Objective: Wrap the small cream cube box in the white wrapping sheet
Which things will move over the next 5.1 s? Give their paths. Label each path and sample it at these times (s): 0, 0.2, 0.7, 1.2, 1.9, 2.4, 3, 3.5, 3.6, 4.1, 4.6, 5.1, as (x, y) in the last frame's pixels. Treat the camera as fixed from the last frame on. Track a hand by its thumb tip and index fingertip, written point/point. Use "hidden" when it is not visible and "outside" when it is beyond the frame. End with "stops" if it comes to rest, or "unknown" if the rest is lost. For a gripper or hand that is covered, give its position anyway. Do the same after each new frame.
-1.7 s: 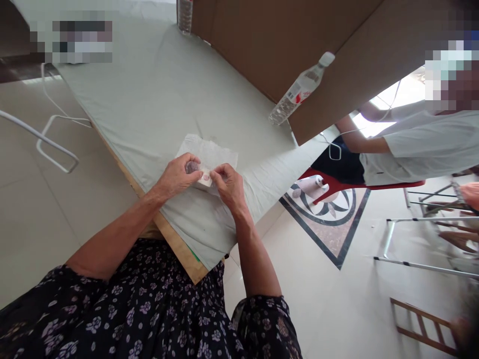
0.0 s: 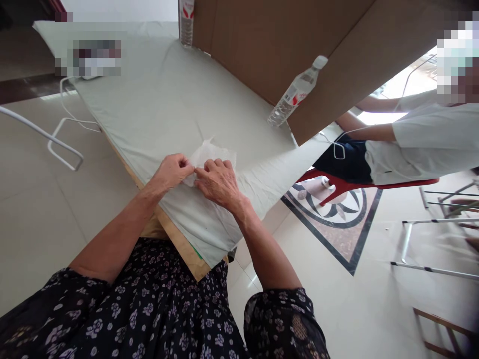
small cream cube box: hidden hidden (215, 182) (212, 178) hidden hidden hidden hidden hidden (206, 185) (206, 183) (208, 182)
white wrapping sheet: (212, 162) (214, 162) (217, 167) (218, 167) (219, 166) (219, 168) (218, 164) (215, 167) (211, 175) (209, 185) (210, 180) (211, 177)
left hand: (193, 167)/(187, 170) (199, 168)/(196, 169) (207, 177)/(208, 176) (208, 177)/(210, 174) (206, 182)/(213, 167) (207, 181)/(213, 168) (208, 183)/(221, 172) (207, 182)/(210, 171) (207, 183)/(205, 165) (206, 184)/(205, 176) (208, 187)/(211, 164) (211, 186)/(212, 162)
right hand: (197, 180)/(198, 176) (197, 181)/(200, 173) (227, 185)/(227, 179) (224, 177)/(236, 164) (210, 180)/(208, 160) (222, 179)/(222, 161) (213, 164)/(218, 167) (214, 168)/(211, 173) (212, 174)/(207, 176) (209, 192)/(207, 179) (215, 178)/(217, 187) (209, 190)/(228, 165)

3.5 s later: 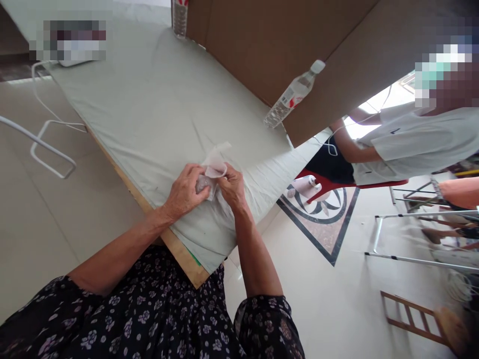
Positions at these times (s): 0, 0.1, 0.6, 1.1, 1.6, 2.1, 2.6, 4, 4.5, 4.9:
white wrapping sheet: (213, 170) (209, 178) (206, 188) (207, 183) (208, 180) (207, 180) (205, 184) (208, 182) (205, 185) (207, 181)
left hand: (205, 186)/(208, 174) (204, 186)/(202, 168) (204, 188)/(202, 179) (206, 191)/(208, 166) (209, 190)/(209, 164) (208, 182)/(205, 160) (207, 181)/(205, 162) (205, 175)/(207, 167) (200, 178)/(201, 164) (203, 178)/(206, 164)
right hand: (211, 171)/(209, 175) (210, 177)/(204, 179) (206, 196)/(204, 182) (213, 182)/(215, 191) (207, 194)/(225, 167) (206, 184)/(217, 160) (210, 169)/(211, 165) (201, 204)/(199, 192) (201, 194)/(206, 175) (202, 189)/(208, 172)

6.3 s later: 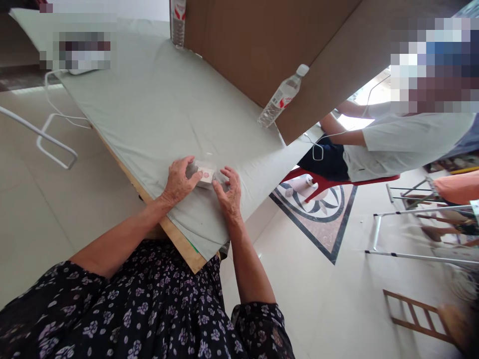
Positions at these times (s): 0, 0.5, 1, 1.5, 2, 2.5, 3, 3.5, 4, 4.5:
white wrapping sheet: (204, 173) (206, 173) (210, 171) (210, 161) (209, 163) (210, 165) (211, 166) (214, 158) (211, 161) (210, 156)
left hand: (199, 173)/(196, 159) (205, 179)/(197, 158) (206, 185)/(206, 164) (209, 178)/(206, 162) (202, 173)/(205, 159) (201, 171)/(194, 167) (184, 158)/(182, 161) (191, 154)/(191, 154) (200, 150)/(206, 144) (203, 155)/(200, 152)
right hand: (214, 181)/(219, 171) (211, 159)/(210, 165) (211, 150)/(211, 155) (217, 124)/(215, 133) (213, 160)/(214, 164) (225, 161)/(223, 167) (239, 158)/(237, 162) (244, 160)/(242, 158) (229, 149)/(225, 150) (230, 161)/(224, 162)

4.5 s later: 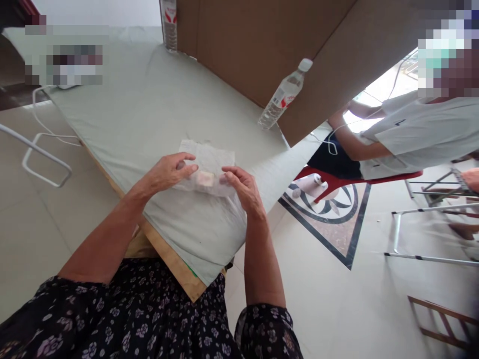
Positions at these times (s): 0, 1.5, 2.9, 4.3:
white wrapping sheet: (206, 168) (204, 174) (204, 175) (206, 178)
left hand: (197, 167)/(196, 162) (196, 173)/(196, 163) (192, 195)/(192, 171) (190, 198)/(192, 199)
right hand: (226, 172)/(221, 172) (205, 182)/(210, 167) (205, 188)/(206, 168) (208, 188)/(210, 167)

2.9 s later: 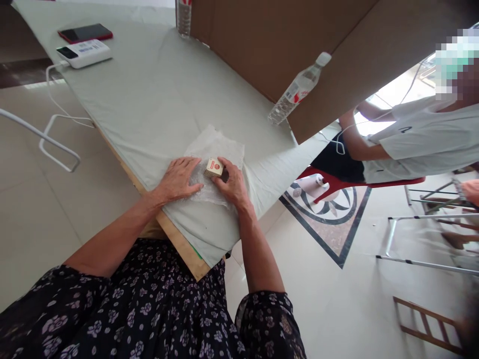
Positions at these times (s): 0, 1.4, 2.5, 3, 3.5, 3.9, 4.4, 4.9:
white wrapping sheet: (212, 165) (214, 167) (213, 156) (216, 159) (212, 157) (209, 157) (212, 154) (214, 155)
left hand: (199, 183)/(201, 160) (198, 186)/(200, 187) (208, 166)/(204, 169) (208, 167)/(205, 169) (194, 165)/(195, 159) (186, 165)/(177, 154) (189, 166)/(185, 164) (193, 167)/(187, 169)
right hand: (212, 177)/(214, 158) (215, 178)/(218, 157) (218, 168)/(220, 171) (222, 175)/(215, 172) (208, 179)/(205, 170) (206, 177)/(202, 169) stops

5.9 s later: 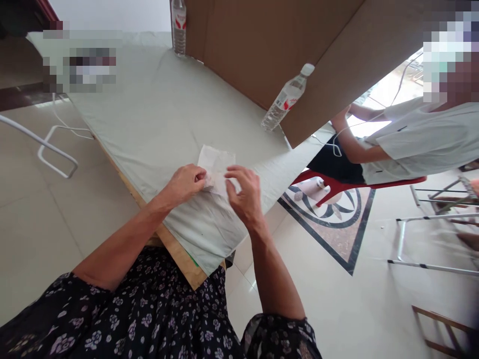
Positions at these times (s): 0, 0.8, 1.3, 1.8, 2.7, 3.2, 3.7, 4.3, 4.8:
white wrapping sheet: (215, 169) (218, 170) (210, 162) (211, 164) (212, 174) (214, 168) (213, 164) (211, 168) (210, 178)
left hand: (202, 181)/(205, 181) (209, 184)/(211, 182) (210, 182)/(212, 180) (212, 179)/(206, 177) (211, 184)/(214, 172) (210, 185)/(215, 173) (211, 183)/(218, 179) (209, 184)/(200, 159) (212, 181)/(203, 175)
right hand: (229, 181)/(223, 179) (223, 179)/(232, 164) (212, 181)/(215, 163) (214, 190)/(215, 165) (214, 161)/(205, 157) (220, 161)/(227, 157) (210, 161)/(218, 163) (211, 164)/(210, 165) (212, 174)/(208, 175)

